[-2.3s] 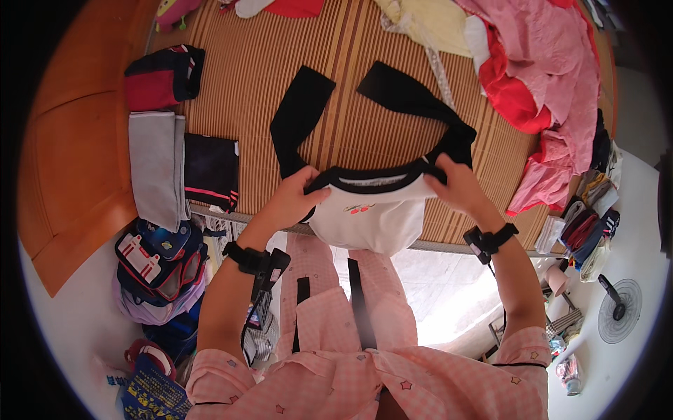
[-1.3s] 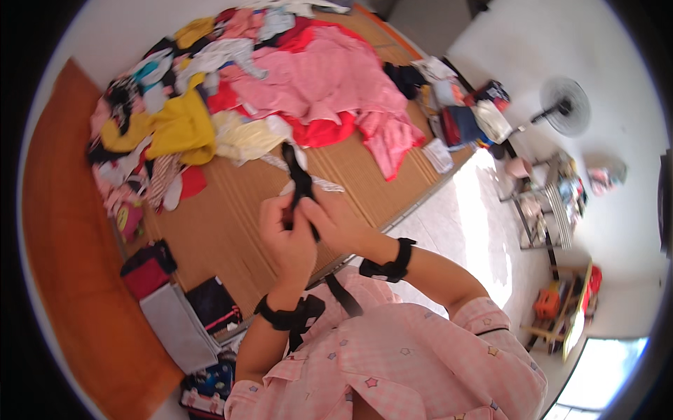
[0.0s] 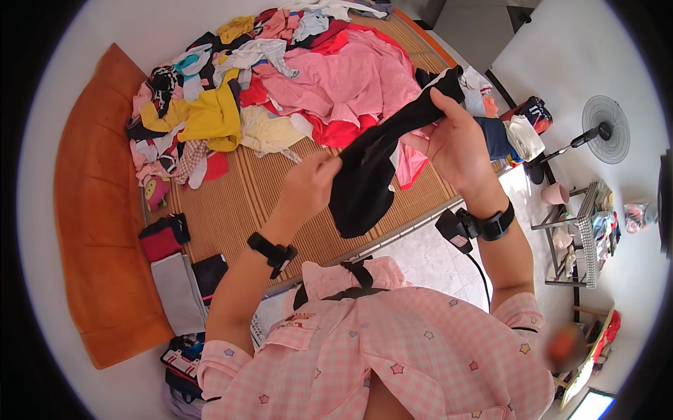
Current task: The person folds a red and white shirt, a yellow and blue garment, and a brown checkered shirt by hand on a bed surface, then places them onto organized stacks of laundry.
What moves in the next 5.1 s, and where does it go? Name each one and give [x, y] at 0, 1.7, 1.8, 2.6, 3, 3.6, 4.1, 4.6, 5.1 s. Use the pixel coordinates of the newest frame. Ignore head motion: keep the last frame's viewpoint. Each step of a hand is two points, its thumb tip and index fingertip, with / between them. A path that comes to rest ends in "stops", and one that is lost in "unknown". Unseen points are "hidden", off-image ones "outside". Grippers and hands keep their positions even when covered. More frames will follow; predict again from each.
white shirt with black sleeves: [376, 163] [319, 161] [319, 162] [335, 205] [337, 202] [338, 194] [333, 199] stops
left hand: [328, 171]/[336, 156] [240, 244]/[238, 236] [247, 248]/[246, 240] [278, 264]/[268, 257] [282, 283]/[276, 279] [331, 227]/[322, 218] [329, 209]/[317, 203] [328, 213]/[306, 199] [327, 217]/[305, 201]
right hand: [436, 91]/[420, 98] [373, 130]/[365, 122] [378, 141]/[370, 132] [345, 231]/[340, 217] [352, 222]/[349, 208] [358, 192]/[359, 189] [350, 187]/[352, 185] [355, 184]/[357, 183] [388, 188]/[389, 188]

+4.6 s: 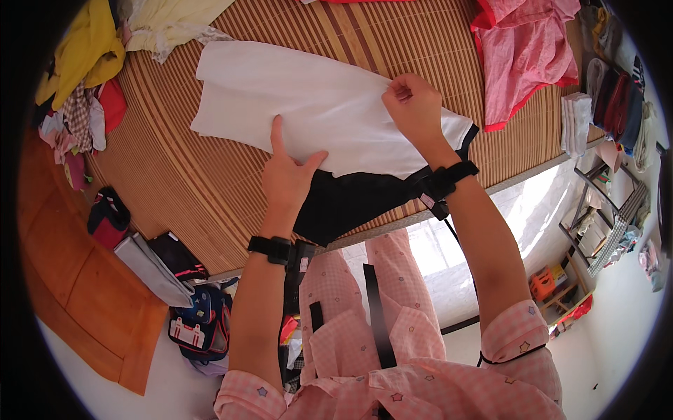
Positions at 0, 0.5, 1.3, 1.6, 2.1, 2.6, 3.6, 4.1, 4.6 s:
white shirt with black sleeves: [331, 121] [325, 123] [315, 129] [300, 134] [299, 134] [336, 124] [410, 142] [385, 125] [348, 125]
left hand: [323, 157]/[275, 122] [321, 161]/[274, 127] [254, 137]/[226, 121] [256, 147]/[233, 133] [260, 142]/[237, 128] [281, 298]/[248, 281] [424, 240]/[423, 142] [369, 110]/[407, 63] [359, 175]/[350, 156]
right hand: [388, 91]/[393, 90] [464, 126]/[465, 126] [250, 102]/[232, 71] [247, 113]/[229, 74] [249, 109]/[223, 69] [393, 179]/[387, 152] [402, 188]/[396, 181] [405, 154]/[412, 151] [435, 93]/[405, 92]

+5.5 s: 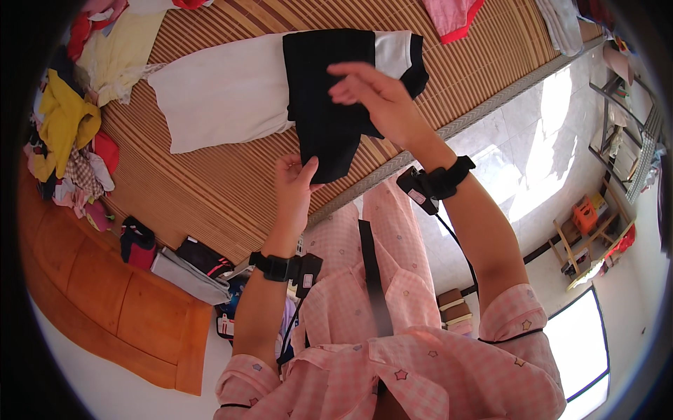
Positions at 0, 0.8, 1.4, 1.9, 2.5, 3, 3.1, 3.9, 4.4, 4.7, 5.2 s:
white shirt with black sleeves: [300, 89] [299, 84] [298, 93] [295, 97] [291, 95] [286, 92] [288, 90] [269, 104] [217, 98] [222, 110] [244, 113]
left hand: [314, 159]/[309, 157] [316, 105]/[289, 85] [308, 111]/[294, 105] [307, 110]/[291, 101] [339, 126]/[330, 98] [369, 160]/[363, 125] [379, 163]/[373, 124] [334, 142]/[308, 124] [225, 122]/[221, 133] [224, 142]/[223, 135] [222, 137]/[222, 148]
right hand: [352, 77]/[343, 68] [361, 91]/[379, 91] [349, 119]/[366, 124] [361, 77]/[374, 78] [339, 110]/[330, 81] [418, 66]/[432, 52] [419, 67]/[431, 61] [335, 74]/[327, 69] [246, 55]/[269, 33] [256, 73]/[283, 67] [296, 97]/[332, 81]

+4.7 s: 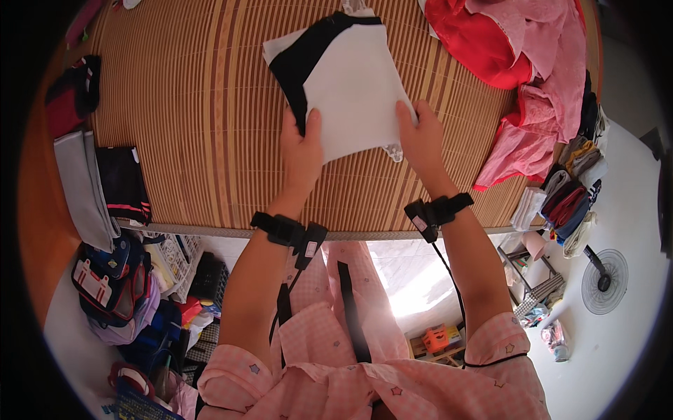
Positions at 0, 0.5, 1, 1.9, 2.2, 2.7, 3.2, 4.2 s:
white shirt with black sleeves: [339, 89] [336, 106] [345, 111] [533, 231] [567, 253] [583, 233] stops
left hand: [317, 113]/[307, 102] [307, 104]/[274, 105] [304, 97]/[305, 105] [512, 213]/[495, 181] [566, 243]/[562, 220] [583, 224]/[580, 217] [579, 228]/[575, 218] [272, 122]/[273, 121]
right hand: [398, 105]/[405, 119] [382, 140]/[400, 150] [363, 145]/[353, 134] [552, 260]/[557, 229] [573, 269]/[574, 256] [577, 251]/[574, 253] [574, 259]/[578, 260] [350, 73]/[354, 62]

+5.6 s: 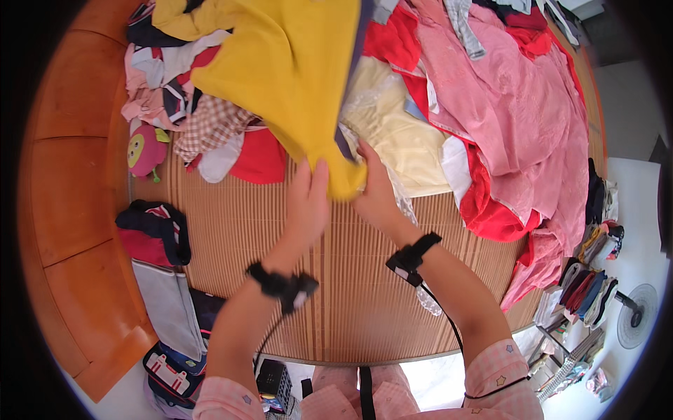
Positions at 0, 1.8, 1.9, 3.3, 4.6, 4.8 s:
yellow and navy sweatshirt: [294, 79] [359, 285] [361, 283] [449, 416] [535, 385] [543, 375]
left hand: [319, 161]/[328, 153] [369, 343]/[362, 335] [359, 341]/[356, 335] outside outside outside
right hand: [341, 186]/[361, 146] [408, 318]/[414, 312] [414, 312]/[418, 307] outside unknown

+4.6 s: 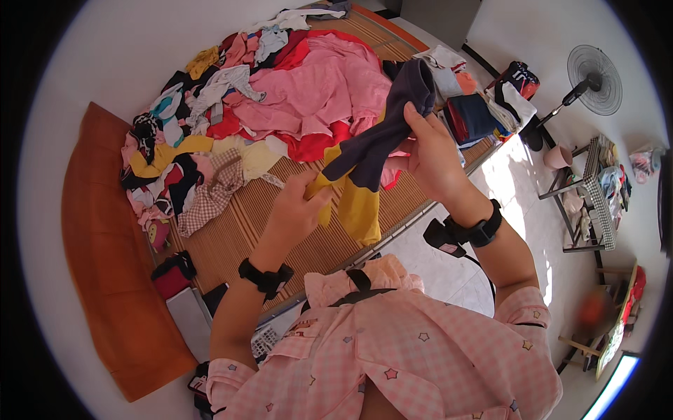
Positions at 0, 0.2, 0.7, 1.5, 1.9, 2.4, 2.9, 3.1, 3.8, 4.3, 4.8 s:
yellow and navy sweatshirt: [363, 168] [354, 157] [342, 146] [324, 156] [278, 190] [324, 207] [329, 217] [327, 218] [325, 212] [315, 212] [316, 205]
left hand: [319, 197]/[323, 187] [310, 201]/[317, 185] [333, 206]/[310, 193] [242, 240]/[237, 240] [217, 296]/[212, 295] [334, 303]/[330, 291] [311, 299]/[304, 297] [319, 297]/[319, 296] [314, 305]/[309, 309] [317, 304]/[312, 300] [324, 220]/[323, 211]
right hand: [407, 105]/[391, 118] [393, 89]/[379, 100] [350, 86]/[342, 98] [356, 75]/[346, 83] [303, 115]/[296, 119] [385, 218]/[387, 215] [341, 224]/[337, 208] [346, 221]/[339, 209] [337, 225]/[333, 209] [342, 227]/[337, 210] [347, 204]/[343, 209]

